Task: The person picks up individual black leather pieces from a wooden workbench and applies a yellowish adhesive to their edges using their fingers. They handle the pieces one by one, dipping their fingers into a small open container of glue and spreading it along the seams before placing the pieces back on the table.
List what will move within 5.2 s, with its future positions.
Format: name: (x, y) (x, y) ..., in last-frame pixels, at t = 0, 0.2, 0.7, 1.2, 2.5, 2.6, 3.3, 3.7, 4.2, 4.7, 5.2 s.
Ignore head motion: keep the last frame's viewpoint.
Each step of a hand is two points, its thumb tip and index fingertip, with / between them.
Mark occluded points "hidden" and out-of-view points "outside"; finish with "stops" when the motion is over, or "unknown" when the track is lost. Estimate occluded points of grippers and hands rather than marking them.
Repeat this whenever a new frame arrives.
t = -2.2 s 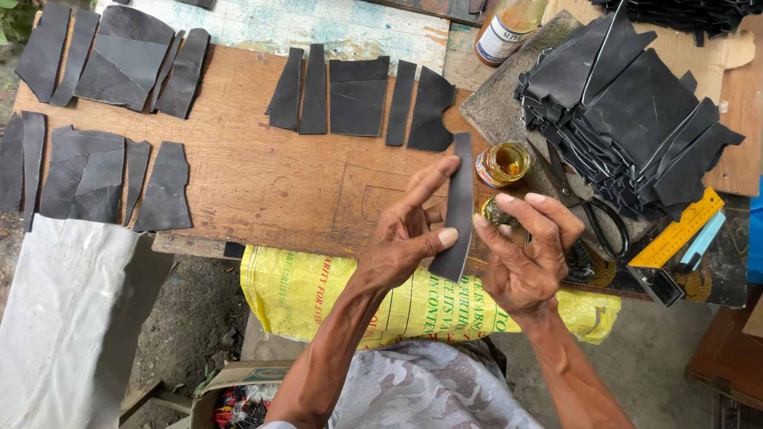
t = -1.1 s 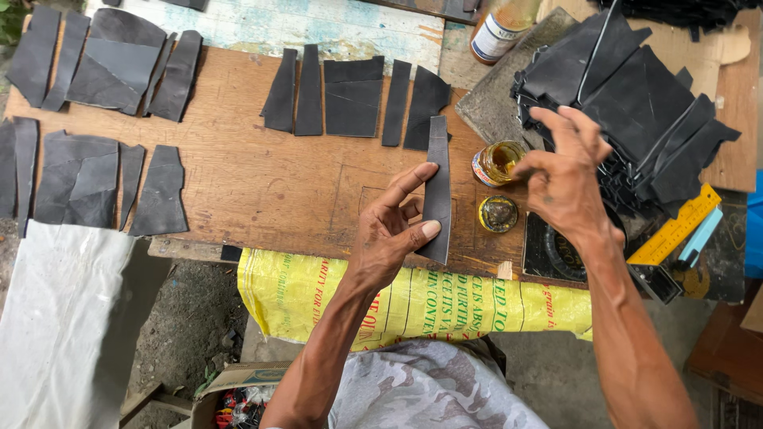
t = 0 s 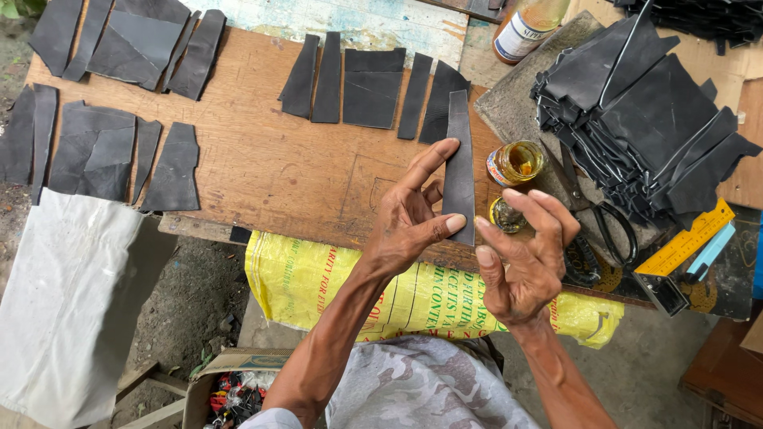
tapered black leather strip: (459, 170) (460, 168) (456, 164) (487, 211) (430, 213) (435, 215) (466, 219) (465, 219) (464, 211) (470, 216) (465, 207)
left hand: (466, 226)/(454, 144) (467, 227)/(455, 140) (463, 220)/(447, 138) (467, 270)/(487, 185) (425, 202)/(396, 153) (431, 204)/(415, 164) (464, 243)/(466, 173) (463, 244)/(465, 174) (459, 233)/(457, 164) (466, 238)/(470, 170) (462, 227)/(460, 159)
right hand: (478, 241)/(478, 218) (476, 243)/(479, 216) (483, 266)/(479, 229) (520, 182)/(515, 137) (552, 185)/(529, 173) (538, 171)/(530, 168) (488, 212)/(494, 171) (495, 210)/(494, 162) (485, 232)/(483, 195) (500, 213)/(497, 174) (494, 245)/(491, 198)

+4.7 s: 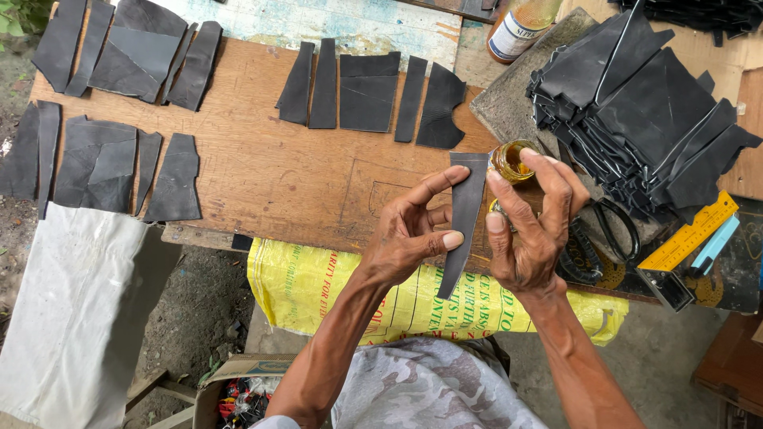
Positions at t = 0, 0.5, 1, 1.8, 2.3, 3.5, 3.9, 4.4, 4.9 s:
tapered black leather strip: (464, 218) (458, 210) (451, 218) (444, 193) (465, 179) (461, 170) (459, 166) (462, 170) (473, 205)
left hand: (460, 241)/(463, 172) (455, 230)/(452, 161) (452, 239)/(451, 184) (447, 229)/(441, 172) (462, 238)/(454, 155) (458, 232)/(446, 148) (457, 229)/(443, 146) (457, 234)/(451, 151) (460, 270)/(469, 184)
right hand: (492, 215)/(489, 176) (487, 248)/(484, 200) (539, 171)/(526, 149) (554, 185)/(531, 181) (481, 220)/(490, 187) (473, 245)/(472, 213) (468, 246)/(471, 214) (483, 245)/(473, 194) (590, 167)/(599, 117)

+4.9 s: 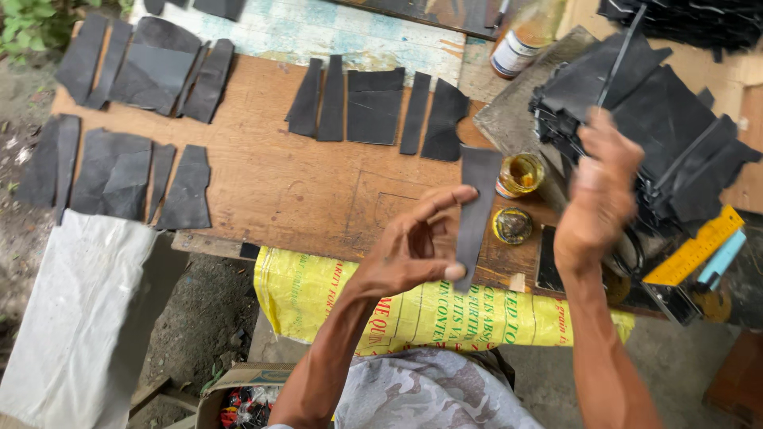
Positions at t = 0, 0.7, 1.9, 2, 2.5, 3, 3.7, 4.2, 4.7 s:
tapered black leather strip: (475, 214) (427, 212) outside stops
pointed triangular black leather piece: hidden hidden hidden hidden hidden hidden outside (481, 171) (462, 188)
left hand: (460, 276)/(469, 192) (365, 219)/(372, 204) outside outside (434, 35)/(440, 27) (749, 149)/outside outside (483, 177)/(479, 137) (461, 215)/(456, 160)
right hand: (586, 176)/(594, 129) (438, 238)/(467, 169) (400, 167)/(421, 114) (408, 165)/(428, 111) (759, 193)/outside (733, 181)/outside (753, 188)/outside (557, 176)/(536, 168) (528, 161)/(528, 142)

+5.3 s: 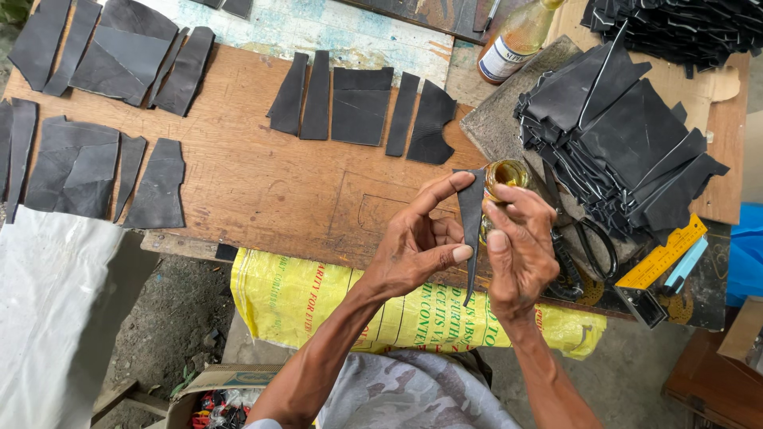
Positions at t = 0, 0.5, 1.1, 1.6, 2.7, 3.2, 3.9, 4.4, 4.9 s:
pointed triangular black leather piece: (472, 220) (475, 212) (474, 211) (449, 186) (461, 182) (469, 176) (464, 172) (463, 173) (468, 176)
left hand: (472, 255)/(468, 178) (473, 244)/(469, 165) (474, 243)/(468, 165) (453, 216)/(434, 164) (464, 235)/(454, 170) (475, 231)/(462, 164) (472, 223)/(459, 161) (473, 218)/(453, 161) (477, 229)/(461, 165)
right hand: (494, 230)/(485, 202) (491, 255)/(484, 221) (492, 246)/(488, 200) (529, 205)/(530, 185) (503, 202)/(522, 186) (483, 248)/(481, 210) (464, 252)/(480, 228) (481, 243)/(487, 238) (458, 248)/(498, 186)

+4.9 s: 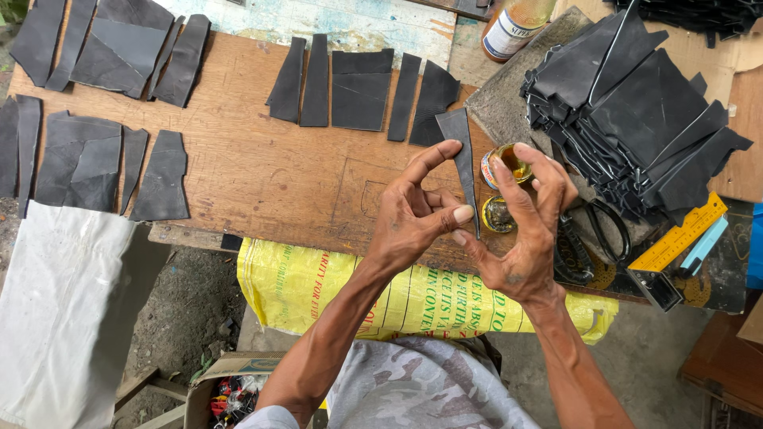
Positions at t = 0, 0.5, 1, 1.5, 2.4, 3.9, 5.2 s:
pointed triangular black leather piece: (463, 157) (456, 155) (445, 178) (426, 203) (427, 210) (453, 237) (453, 240)
left hand: (471, 212)/(455, 146) (469, 203)/(448, 142) (426, 177)/(399, 141) (411, 225)/(405, 195) (423, 223)/(432, 189) (445, 252)/(468, 189) (446, 252)/(467, 189)
right hand: (452, 233)/(492, 167) (472, 224)/(480, 215) (506, 216)/(526, 208) (545, 185)/(528, 170) (525, 189)/(514, 175) (486, 200)/(490, 163) (495, 218)/(483, 176)

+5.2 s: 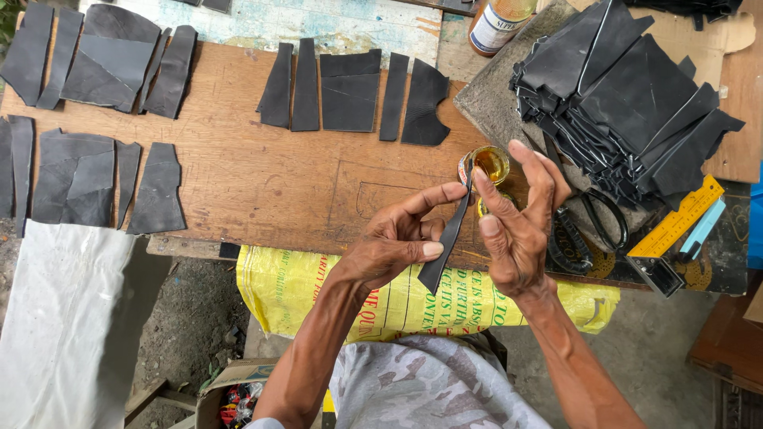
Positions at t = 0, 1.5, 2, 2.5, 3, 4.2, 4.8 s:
pointed triangular black leather piece: (448, 242) (455, 225) (439, 204) (443, 184) (447, 185) (453, 179) (429, 164)
left hand: (441, 255)/(460, 190) (454, 244)/(463, 171) (436, 217)/(428, 180) (437, 219)/(437, 168) (440, 221)/(439, 169) (450, 218)/(443, 162) (436, 200)/(418, 151)
right hand: (487, 219)/(474, 177) (472, 256)/(468, 211) (504, 193)/(500, 181) (464, 221)/(470, 181) (463, 236)/(458, 191) (494, 224)/(472, 174) (471, 258)/(453, 212)

